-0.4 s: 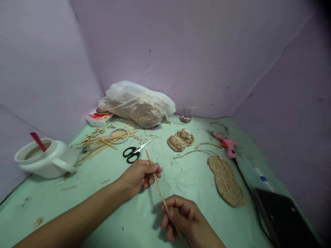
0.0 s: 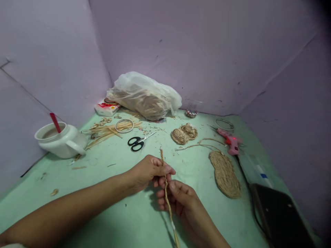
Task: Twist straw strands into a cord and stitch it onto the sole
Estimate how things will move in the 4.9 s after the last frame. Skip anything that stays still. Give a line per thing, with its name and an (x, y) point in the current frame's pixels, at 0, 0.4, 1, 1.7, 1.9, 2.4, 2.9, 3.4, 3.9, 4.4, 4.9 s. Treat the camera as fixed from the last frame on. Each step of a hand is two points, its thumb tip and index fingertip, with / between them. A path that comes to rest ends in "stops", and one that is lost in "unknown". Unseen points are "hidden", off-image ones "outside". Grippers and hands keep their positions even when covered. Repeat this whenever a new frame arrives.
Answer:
twisted straw cord: (168, 200) (179, 205) (175, 200) (178, 193) (177, 190) (172, 182) (170, 182) (168, 187) (167, 181) (164, 183) (159, 172)
left hand: (174, 169)/(174, 175) (173, 166)/(173, 170) (174, 166)/(173, 171) (170, 161)/(169, 164) (166, 153)/(167, 157) (166, 152)/(166, 157) (165, 151)/(163, 157) (163, 151)/(160, 156) (158, 144)/(157, 148) (154, 145)/(154, 146) (149, 135)/(149, 136)
right hand: (170, 180)/(161, 186) (171, 187)/(168, 191) (169, 186)/(168, 190) (171, 182)/(170, 184) (171, 182)/(169, 184) (168, 187)/(169, 180) (168, 183)/(167, 187) (169, 187)/(165, 190) (169, 190)/(167, 194) (165, 194)/(166, 202) (167, 188)/(162, 194)

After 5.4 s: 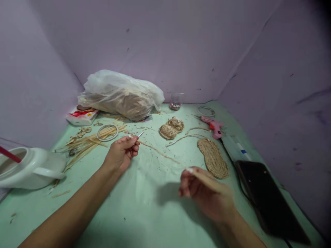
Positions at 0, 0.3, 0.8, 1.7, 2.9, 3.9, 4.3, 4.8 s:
black-handled scissors: (139, 136) (139, 136) (139, 136) (134, 143) (169, 177) (167, 179) (126, 140) (121, 142)
twisted straw cord: (161, 154) (198, 174) (197, 192) (190, 195) (194, 210) (193, 212) (188, 207) (175, 208)
left hand: (138, 140)/(137, 139) (167, 176)/(162, 176) (185, 228)/(182, 234) (127, 152)/(133, 143) (157, 190)/(168, 190) (163, 190)/(168, 194) (124, 146)/(120, 146) (118, 141)/(114, 141)
right hand: (193, 173)/(184, 175) (204, 155)/(195, 150) (207, 158)/(202, 159) (184, 163)/(178, 166) (181, 172)/(178, 181) (179, 173)/(175, 181) (180, 177)/(170, 167) (174, 225)/(157, 217)

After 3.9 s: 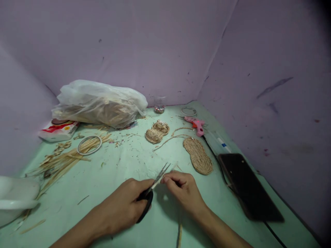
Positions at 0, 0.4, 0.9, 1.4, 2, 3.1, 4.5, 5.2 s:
black-handled scissors: (152, 187) (109, 151) (105, 154) (102, 154) (102, 154) (102, 154) (106, 153) (103, 148)
twisted straw cord: (179, 217) (173, 213) (157, 218) (157, 209) (166, 233) (149, 188) (177, 202) (178, 200)
left hand: (149, 199)/(155, 202) (108, 159)/(103, 158) (101, 154)/(97, 154) (130, 167)/(129, 166) (163, 200)/(163, 195) (135, 163)/(133, 164) (99, 160)/(100, 156) (94, 159)/(100, 146)
right hand: (164, 178)/(161, 187) (163, 183)/(155, 173) (155, 238)/(140, 233) (161, 219)/(148, 190) (166, 224)/(149, 175) (152, 197)/(148, 201) (163, 175)/(164, 173) (164, 178)/(163, 171)

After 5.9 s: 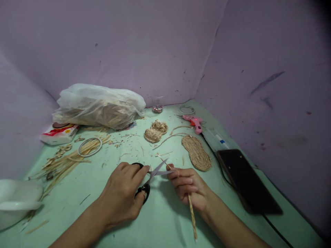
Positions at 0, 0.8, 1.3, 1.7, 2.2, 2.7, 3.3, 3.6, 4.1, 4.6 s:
black-handled scissors: (148, 177) (149, 180) (150, 179) (151, 179) (151, 178) (152, 183) (144, 173) (148, 175) stops
twisted straw cord: (189, 199) (189, 200) (192, 195) (192, 196) (191, 195) (191, 202) (190, 199) (187, 195) (182, 194) (181, 192)
left hand: (141, 188)/(150, 169) (140, 190)/(151, 172) (139, 188)/(152, 172) (138, 188)/(152, 171) (138, 189)/(151, 172) (139, 194)/(154, 177) (136, 187)/(148, 169) (136, 190)/(148, 168) (136, 191)/(148, 169) (136, 187)/(146, 167)
right hand: (172, 171)/(176, 168) (171, 176)/(172, 167) (180, 170)/(178, 164) (178, 169)/(178, 164) (176, 169)/(176, 165) (174, 178)/(173, 170) (174, 175)/(171, 167) (170, 172)/(166, 166) (167, 170)/(164, 168) (168, 169)/(166, 168)

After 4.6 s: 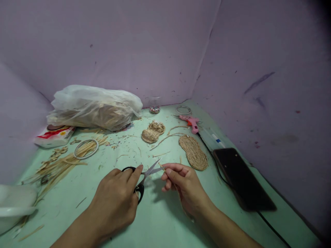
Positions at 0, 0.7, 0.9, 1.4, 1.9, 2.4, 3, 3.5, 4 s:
black-handled scissors: (142, 177) (144, 178) (116, 158) (100, 156) (97, 160) stops
twisted straw cord: (177, 192) (177, 193) (177, 192) (173, 191) (160, 195) (149, 191) (146, 196) (152, 188) (151, 168)
left hand: (133, 189)/(143, 168) (131, 188)/(143, 171) (111, 168)/(116, 158) (92, 162)/(96, 164) (145, 168)/(146, 172) (138, 162)/(138, 168) (142, 169)/(138, 178) (135, 166)/(139, 159) (145, 176)/(142, 184)
right hand: (165, 170)/(162, 168) (163, 171)/(161, 170) (166, 168)/(165, 166) (161, 171)/(160, 169) (153, 179)/(148, 183) (145, 190)/(145, 193) (146, 199)/(145, 210) (150, 186)/(147, 180) (171, 161)/(162, 160)

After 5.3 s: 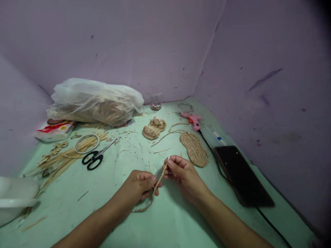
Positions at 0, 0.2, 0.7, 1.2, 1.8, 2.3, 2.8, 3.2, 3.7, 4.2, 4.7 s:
twisted straw cord: (156, 187) (159, 190) (158, 179) (158, 190) (159, 184) (160, 185) (158, 180) (158, 179) stops
left hand: (161, 176)/(162, 189) (163, 183)/(161, 194) (162, 178)/(156, 189) (162, 188)/(161, 191) (161, 186)/(159, 189) (160, 193)/(154, 197) (159, 185)/(153, 190) (158, 185)/(152, 190) (160, 185)/(154, 190) (161, 183)/(156, 188) (159, 185)/(154, 189)
right hand: (168, 161)/(166, 164) (166, 163)/(165, 166) (165, 162)/(162, 165) (170, 156)/(168, 160) (165, 161)/(168, 167) (165, 164)/(168, 168) (167, 161)/(164, 163) (162, 169)/(161, 171) (162, 169)/(163, 171) (164, 163)/(167, 167) (164, 164)/(167, 170)

